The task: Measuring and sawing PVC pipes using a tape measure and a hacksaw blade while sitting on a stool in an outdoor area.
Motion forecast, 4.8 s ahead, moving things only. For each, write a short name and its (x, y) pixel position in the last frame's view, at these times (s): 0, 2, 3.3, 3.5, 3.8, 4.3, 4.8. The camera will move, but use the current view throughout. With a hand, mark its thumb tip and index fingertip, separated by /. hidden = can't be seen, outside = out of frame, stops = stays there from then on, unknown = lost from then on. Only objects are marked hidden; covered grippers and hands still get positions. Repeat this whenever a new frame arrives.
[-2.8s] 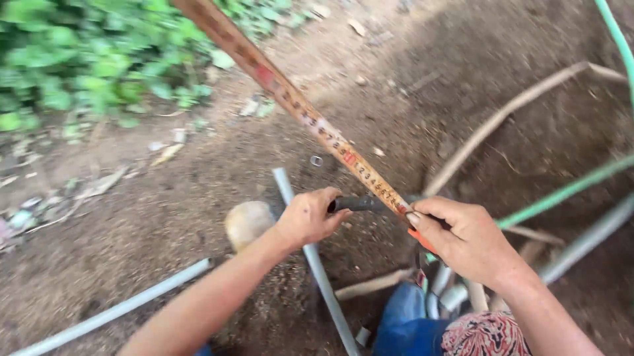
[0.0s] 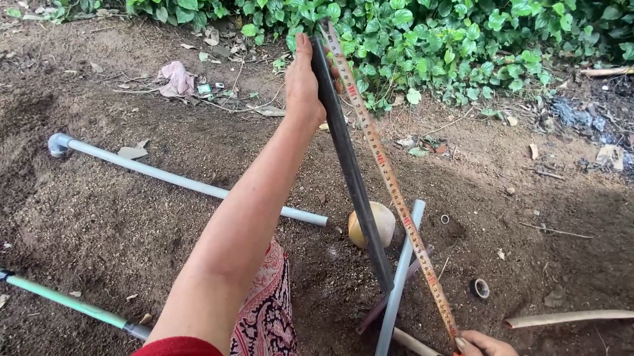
orange tape measure: (456, 351) outside outside outside outside outside outside
dark grey pipe: (352, 173) (408, 241) (476, 262) stops
left hand: (301, 35)/(327, 50) (412, 148)/(407, 163) unknown
right hand: (457, 342)/(453, 340) (627, 352)/(618, 339) outside outside outside outside outside

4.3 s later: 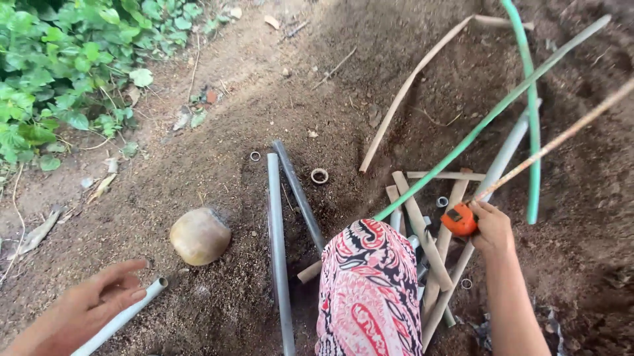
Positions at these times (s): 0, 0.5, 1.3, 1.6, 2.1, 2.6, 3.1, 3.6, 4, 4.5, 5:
orange tape measure: (459, 220) (481, 208) (254, 180) (284, 187) (265, 236) (273, 228) (272, 236) (274, 238) (274, 243) (263, 280) (271, 274)
grey PVC pipe with socket end: (507, 153) (447, 80) (22, 216) outside outside outside outside outside outside outside outside
left hand: (140, 293)/(149, 264) (138, 272)/(155, 244) outside/(12, 197) outside (5, 208)/(14, 186) outside outside outside outside outside outside
right hand: (471, 201)/(470, 200) (499, 170)/(488, 163) (238, 193)/(232, 185) (277, 169)/(272, 175) (253, 224)/(252, 228) (268, 226)/(264, 230) (267, 233)/(267, 238) (266, 233)/(264, 235) (264, 236)/(266, 238) (233, 261)/(236, 261) (238, 259)/(243, 258)

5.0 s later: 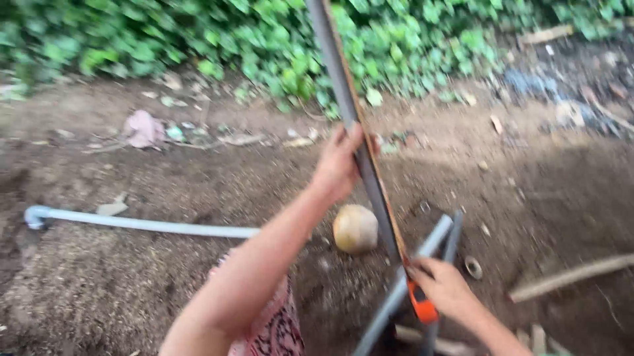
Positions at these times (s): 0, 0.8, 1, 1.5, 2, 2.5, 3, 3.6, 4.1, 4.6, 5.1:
orange tape measure: (422, 302) (420, 301) (421, 302) (416, 306) (420, 303) (420, 306) (424, 304) (428, 307) (425, 310) (417, 306) (406, 301)
grey PVC pipe with socket end: (354, 129) (341, 121) (340, 126) (349, 135) (342, 134) (339, 137) (339, 134) (341, 137) (339, 138) (349, 148) (354, 151)
left hand: (359, 126)/(364, 128) (351, 126)/(355, 121) (360, 127)/(341, 124) (363, 136)/(357, 127) (361, 130)/(354, 125) (360, 131)/(359, 130) (358, 129)/(351, 124) (363, 132)/(355, 125) (362, 131)/(359, 130) (357, 132)/(340, 127) (357, 135)/(346, 124)
right hand: (408, 269)/(404, 271) (414, 269)/(406, 268) (417, 273)/(408, 267) (410, 276)/(402, 278) (417, 273)/(409, 269) (416, 277)/(409, 272) (421, 277)/(413, 270) (423, 279)/(416, 273) (422, 282)/(415, 275) (412, 275)/(405, 275) (408, 274)/(401, 272)

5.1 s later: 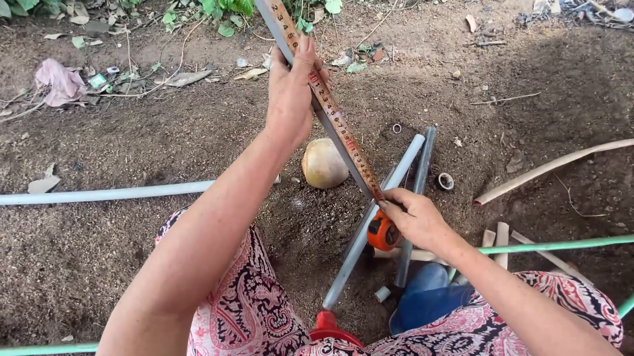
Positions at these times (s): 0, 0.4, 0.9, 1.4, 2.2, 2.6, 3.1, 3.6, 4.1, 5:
orange tape measure: (383, 230) (398, 229) (404, 227) (407, 227) (424, 210) (492, 190) (530, 221) (558, 220) (556, 223) outside
grey PVC pipe with socket end: (300, 67) (300, 68) (295, 66) (296, 66) (297, 71) (318, 103) (414, 228) (555, 268) stops
left hand: (305, 45)/(292, 34) (303, 42)/(288, 35) (299, 42)/(298, 40) (300, 43)/(298, 40) (282, 37)/(296, 43) (323, 98)/(315, 102) (436, 229)/(418, 211) (438, 264)/(446, 246) (368, 271)/(349, 261) (299, 190)/(298, 171)
right hand: (384, 204)/(376, 202) (389, 196)/(383, 208) (392, 194)/(388, 208) (396, 194)/(395, 209) (421, 182)/(415, 193) (508, 155)/(493, 158) (546, 183)/(529, 189) (574, 181)/(555, 186) (572, 186)/(562, 192) (487, 353)/(480, 352)

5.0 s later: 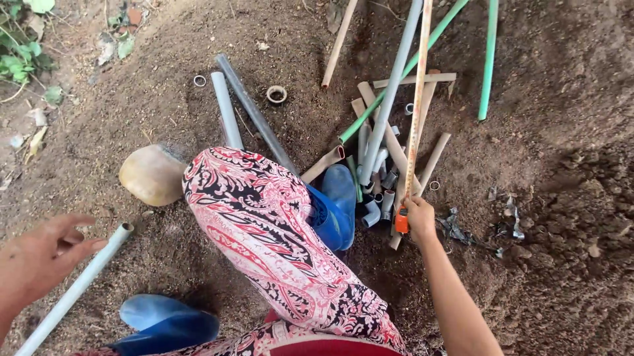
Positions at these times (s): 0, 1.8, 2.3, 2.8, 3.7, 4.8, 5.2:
orange tape measure: (402, 221) hidden hidden hidden (182, 194) (180, 215) (176, 215)
weathered tan pipe: (417, 133) hidden hidden outside outside outside outside
left hand: (104, 243)/(96, 223) (25, 177)/(65, 152) outside outside outside outside outside

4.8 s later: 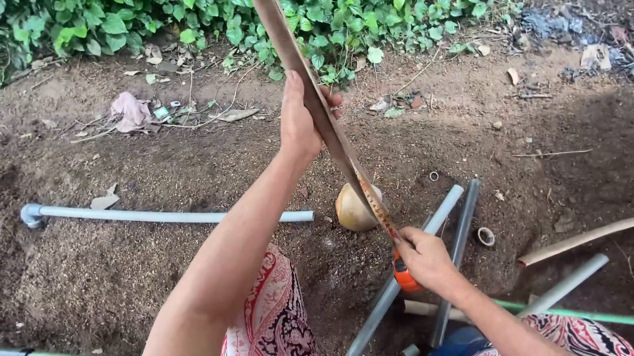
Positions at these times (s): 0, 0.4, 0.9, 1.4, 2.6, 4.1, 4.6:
orange tape measure: (406, 274) (406, 272) (410, 275) (405, 280) (405, 274) (393, 277) (411, 280)
weathered tan pipe: (312, 99) (312, 103) (313, 101) (311, 104) (306, 94) (321, 116) (320, 116)
left hand: (288, 72)/(309, 72) (291, 75)/(308, 65) (293, 71)/(317, 70) (306, 75)/(313, 74) (299, 76)/(300, 77) (316, 76)/(320, 72) (316, 76)/(320, 74)
right hand: (398, 240)/(395, 254) (399, 239)/(396, 252) (404, 245)/(397, 248) (401, 248)/(395, 251) (401, 244)/(394, 247) (396, 249)/(386, 237) (398, 246)/(389, 245)

